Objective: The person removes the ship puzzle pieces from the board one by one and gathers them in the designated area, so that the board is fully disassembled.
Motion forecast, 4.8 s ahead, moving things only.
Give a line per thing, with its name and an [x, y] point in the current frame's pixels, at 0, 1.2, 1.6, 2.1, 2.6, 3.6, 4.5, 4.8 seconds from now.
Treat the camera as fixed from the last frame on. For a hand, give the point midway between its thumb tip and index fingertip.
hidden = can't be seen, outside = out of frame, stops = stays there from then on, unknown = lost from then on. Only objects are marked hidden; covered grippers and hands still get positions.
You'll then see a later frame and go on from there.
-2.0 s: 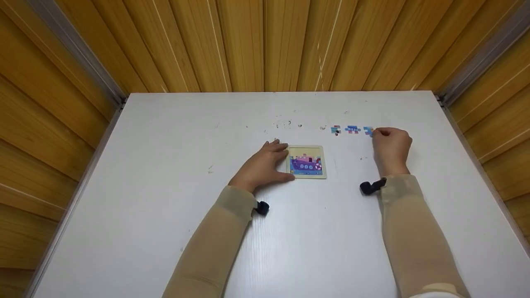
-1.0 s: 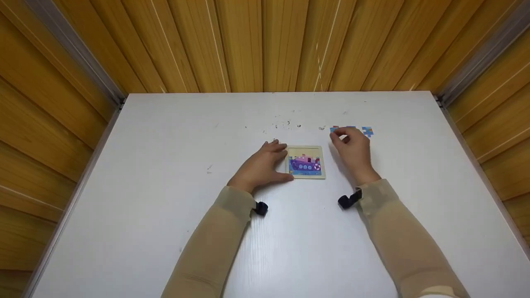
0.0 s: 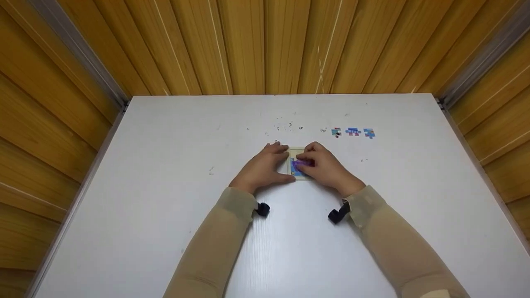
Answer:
purple ship-bow puzzle piece: [297, 164] [298, 164] [297, 164] [298, 164] [298, 163] [311, 147] [338, 144] [340, 144]
right hand: [301, 164] [301, 165] [301, 165] [300, 165] [300, 165] [315, 151] [342, 146] [344, 147]

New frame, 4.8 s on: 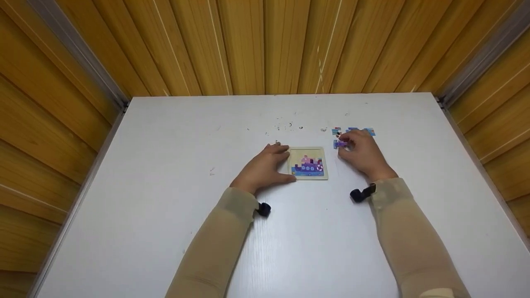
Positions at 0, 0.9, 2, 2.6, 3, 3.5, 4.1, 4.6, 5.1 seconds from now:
pink ship-cabin puzzle piece: [306, 162] [306, 162] [306, 162] [307, 162] [307, 161] [307, 161] [308, 162] [308, 162] [311, 150]
right hand: [345, 147] [345, 146] [319, 151] [307, 162] [308, 163] [307, 163] [307, 165] [307, 165] [314, 154]

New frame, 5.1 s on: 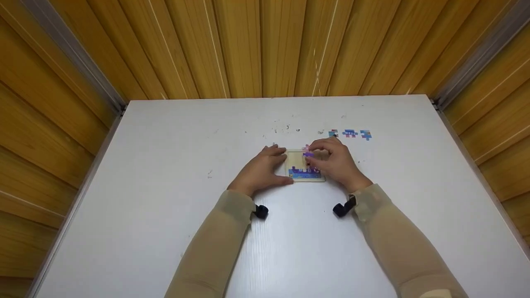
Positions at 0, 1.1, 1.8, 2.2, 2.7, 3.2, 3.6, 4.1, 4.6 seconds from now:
pink ship-cabin puzzle piece: [308, 152] [347, 142] [354, 146] stops
right hand: [311, 157] [350, 152] [358, 153] [358, 153] [358, 152] [358, 151] [352, 148] [335, 156] [318, 167]

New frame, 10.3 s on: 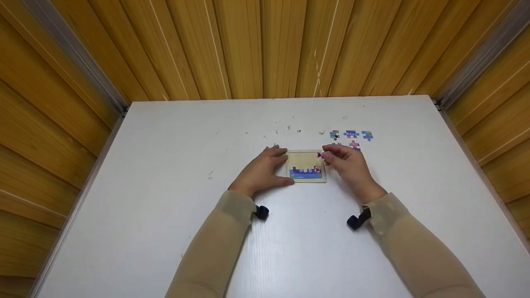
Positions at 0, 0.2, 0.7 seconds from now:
purple ship-stern puzzle piece: [323, 155] [326, 152] [349, 140]
right hand: [326, 155] [330, 154] [352, 143]

